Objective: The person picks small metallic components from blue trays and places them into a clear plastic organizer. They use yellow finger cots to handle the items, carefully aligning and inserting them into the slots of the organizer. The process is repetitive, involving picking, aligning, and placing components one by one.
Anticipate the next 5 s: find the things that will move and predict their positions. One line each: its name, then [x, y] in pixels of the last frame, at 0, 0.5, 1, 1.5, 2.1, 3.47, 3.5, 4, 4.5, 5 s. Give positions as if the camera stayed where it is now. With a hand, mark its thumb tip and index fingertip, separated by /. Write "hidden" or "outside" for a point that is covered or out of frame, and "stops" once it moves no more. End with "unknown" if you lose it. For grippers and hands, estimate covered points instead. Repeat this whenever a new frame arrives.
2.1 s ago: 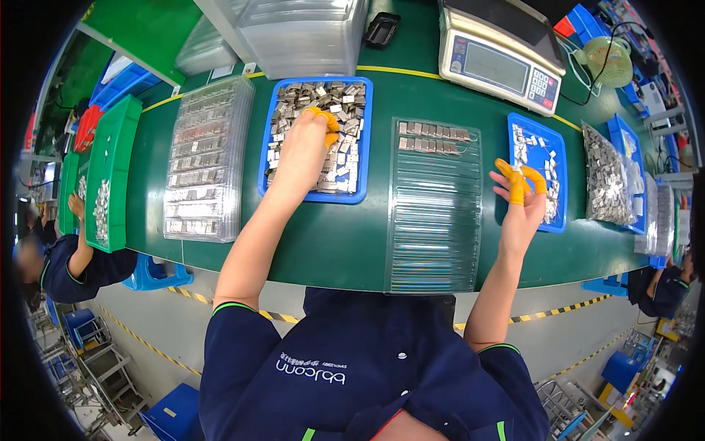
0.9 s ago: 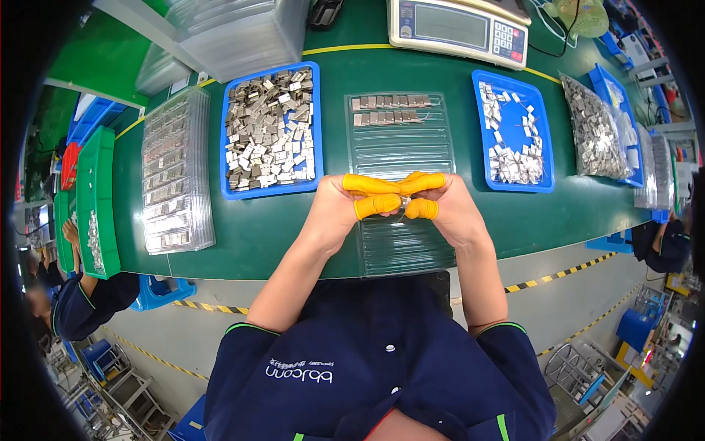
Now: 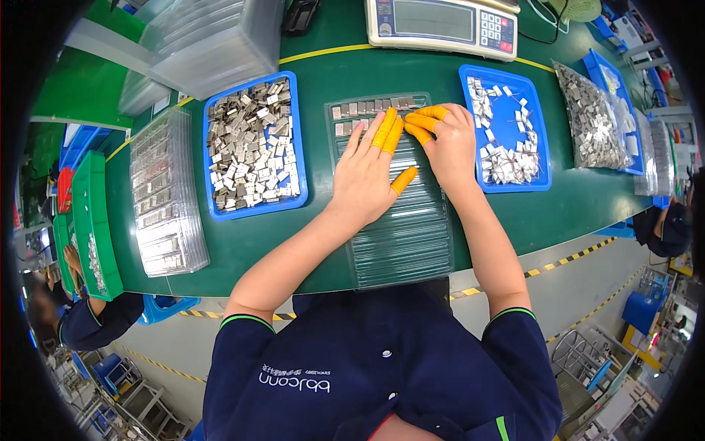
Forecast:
small metal connector shell: hidden hidden hidden [297, 147] [396, 192] [399, 230] [399, 232] [398, 191] [388, 171] [401, 179]
small white wired insert: hidden hidden [488, 120] [505, 108] [399, 191] [406, 228] [406, 231] hidden hidden hidden
left hand: [413, 169]/[397, 125] [381, 155]/[357, 100] [274, 141]/[261, 132] [296, 158]/[291, 144] [392, 214]/[395, 193] [384, 233]/[388, 216] [384, 234]/[389, 218] [387, 200]/[390, 185] [385, 179]/[390, 174] [396, 193]/[398, 185]
right hand: [419, 128]/[415, 117] [428, 121]/[430, 104] [485, 126]/[489, 114] [509, 115]/[515, 106] [398, 201]/[407, 187] [402, 241]/[398, 220] [402, 243]/[398, 222] [412, 201]/[411, 183] [410, 181]/[419, 158] [412, 197]/[405, 187]

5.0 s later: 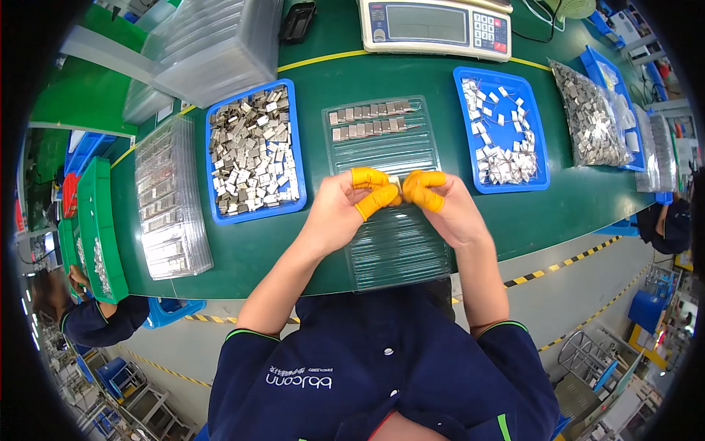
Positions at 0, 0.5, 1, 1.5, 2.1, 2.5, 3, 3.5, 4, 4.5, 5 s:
small metal connector shell: [395, 182] [405, 206] [403, 130] [410, 116] [409, 121] stops
small white wired insert: hidden hidden hidden hidden hidden hidden hidden hidden [499, 132] [507, 136] [457, 140]
left hand: [391, 196]/[393, 188] [387, 212]/[392, 195] [400, 136]/[403, 135] [400, 121]/[405, 122] [410, 169]/[396, 128] [412, 169]/[404, 128] [412, 170]/[408, 129] [413, 178]/[407, 133] [272, 139]/[264, 130] [275, 138]/[263, 134] [274, 161]/[276, 139]
right hand: [406, 199]/[400, 190] [413, 215]/[406, 202] [419, 145]/[420, 130] [427, 128]/[425, 115] [433, 132]/[422, 121] [433, 132]/[424, 121] [494, 135]/[501, 121] [486, 145]/[496, 135] [503, 136]/[508, 124] [505, 141]/[513, 128] [463, 148]/[462, 132]

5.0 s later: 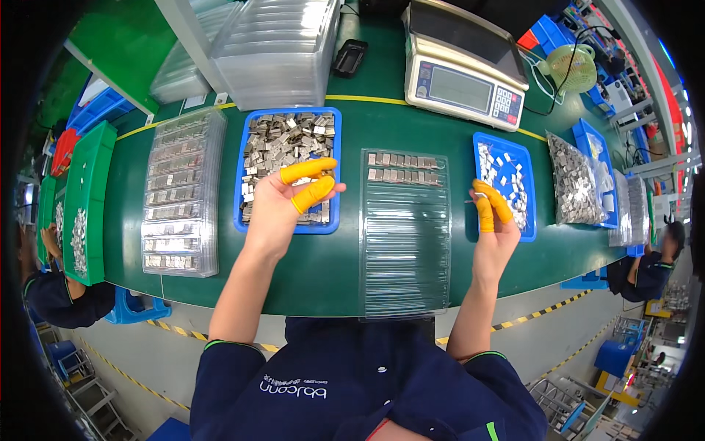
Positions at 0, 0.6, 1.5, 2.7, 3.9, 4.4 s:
small metal connector shell: [329, 173] [380, 217] [387, 260] [370, 190] stops
small metal connector shell: hidden hidden hidden hidden [269, 192] [293, 193]
small white wired insert: [477, 194] [409, 215] [389, 264] hidden hidden hidden
left hand: [327, 180]/[328, 161] [370, 225]/[374, 207] [369, 260]/[375, 245] [390, 314]/[399, 277] [279, 188]/[268, 181] [286, 189]/[292, 185]
right hand: [481, 201]/[481, 188] [412, 225]/[414, 208] [389, 275]/[389, 247] [384, 198]/[382, 189] [501, 203]/[509, 196] [489, 207]/[493, 193]

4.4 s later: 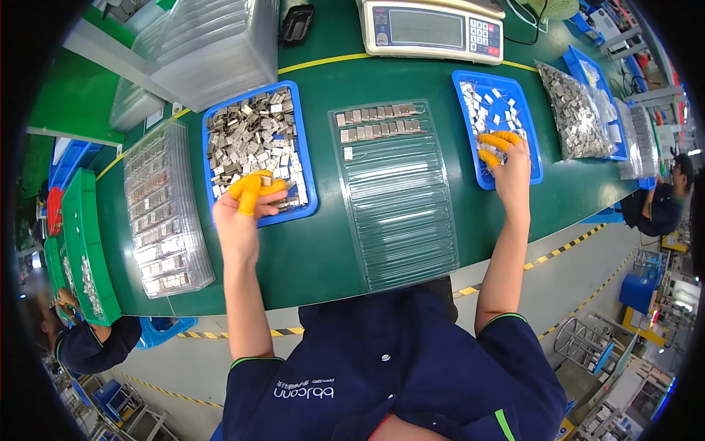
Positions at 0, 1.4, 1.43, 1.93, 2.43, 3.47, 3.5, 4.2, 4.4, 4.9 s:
small metal connector shell: [266, 181] [340, 184] [340, 184] [374, 194] [383, 194] [386, 212] [382, 212] [356, 154] [354, 152] [356, 148]
small white wired insert: hidden hidden hidden [505, 143] [399, 192] hidden hidden hidden hidden hidden
left hand: [255, 179]/[263, 172] [336, 196]/[334, 175] [334, 196]/[332, 174] [366, 202]/[363, 183] [373, 204]/[370, 187] [376, 223]/[374, 204] [373, 222]/[371, 202] [396, 290]/[395, 257] [396, 294]/[398, 260] [395, 291]/[401, 252]
right hand: [486, 151]/[489, 136] [490, 150]/[493, 140] [488, 151]/[492, 140] [499, 146]/[509, 133] [407, 196]/[409, 175] [389, 224]/[387, 207] [386, 222]/[384, 205] [366, 157]/[365, 148] [373, 155]/[371, 142] [504, 159]/[520, 146]

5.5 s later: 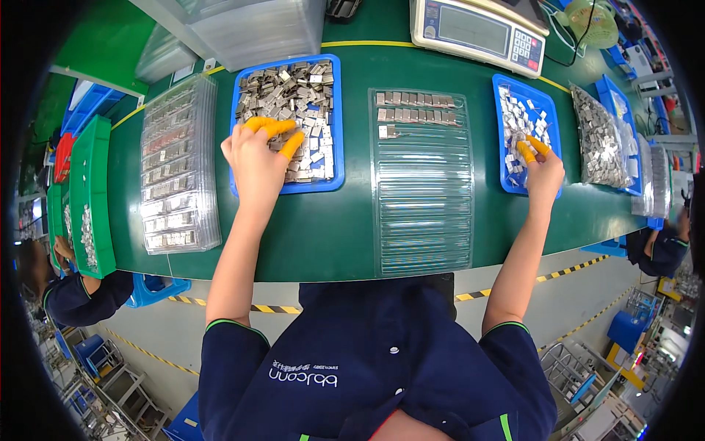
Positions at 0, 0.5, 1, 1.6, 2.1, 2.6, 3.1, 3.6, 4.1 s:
small metal connector shell: hidden hidden [367, 159] [396, 176] [408, 201] [390, 174] [399, 132] stops
small white wired insert: hidden [547, 138] [461, 150] [412, 172] [414, 202] hidden hidden hidden hidden
left hand: [293, 139]/[283, 127] [304, 133]/[299, 114] [360, 167]/[358, 149] [386, 186]/[385, 167] [394, 207]/[395, 190] [378, 184]/[379, 165] [295, 189]/[291, 174] [288, 150]/[278, 136] [286, 149]/[272, 140]
right hand: [524, 148]/[532, 140] [548, 145]/[552, 135] [456, 161]/[468, 137] [415, 183]/[413, 163] [414, 207]/[409, 185] [403, 180]/[401, 167] [408, 140]/[411, 132] [523, 155]/[533, 139] [525, 162]/[533, 156]

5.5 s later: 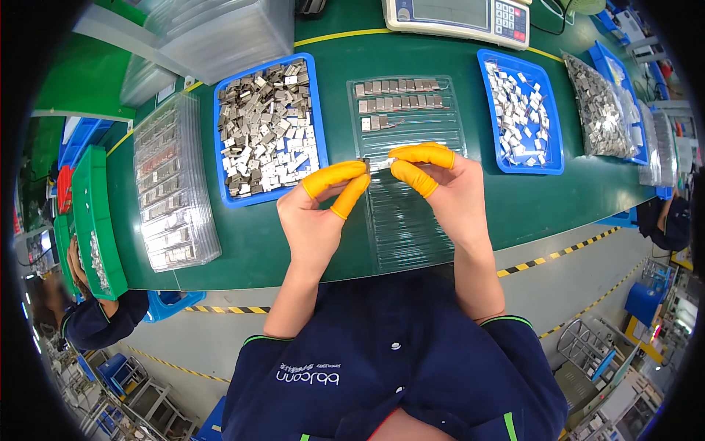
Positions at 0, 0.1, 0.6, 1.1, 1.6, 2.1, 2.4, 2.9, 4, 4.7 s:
small metal connector shell: [366, 165] [372, 172] [374, 176] [388, 180] [398, 214] [398, 151] [392, 120] stops
small metal connector shell: hidden hidden hidden hidden hidden hidden hidden hidden [300, 143] [356, 161]
small white wired insert: [388, 163] [387, 163] [386, 173] [395, 178] hidden hidden hidden hidden hidden hidden
left hand: [364, 187]/[357, 164] [369, 187]/[362, 165] [370, 192]/[368, 169] [373, 192]/[376, 171] [383, 220]/[389, 203] [361, 186]/[358, 168] [323, 195]/[325, 181] [279, 156]/[269, 135] [294, 152]/[291, 136] [357, 172]/[352, 156]
right hand: [399, 171]/[396, 155] [401, 170]/[397, 153] [401, 181]/[400, 164] [408, 185]/[407, 170] [402, 220]/[398, 206] [408, 149]/[409, 139] [408, 129]/[405, 120] [431, 116]/[434, 101] [533, 132]/[538, 128] [527, 135]/[535, 125]

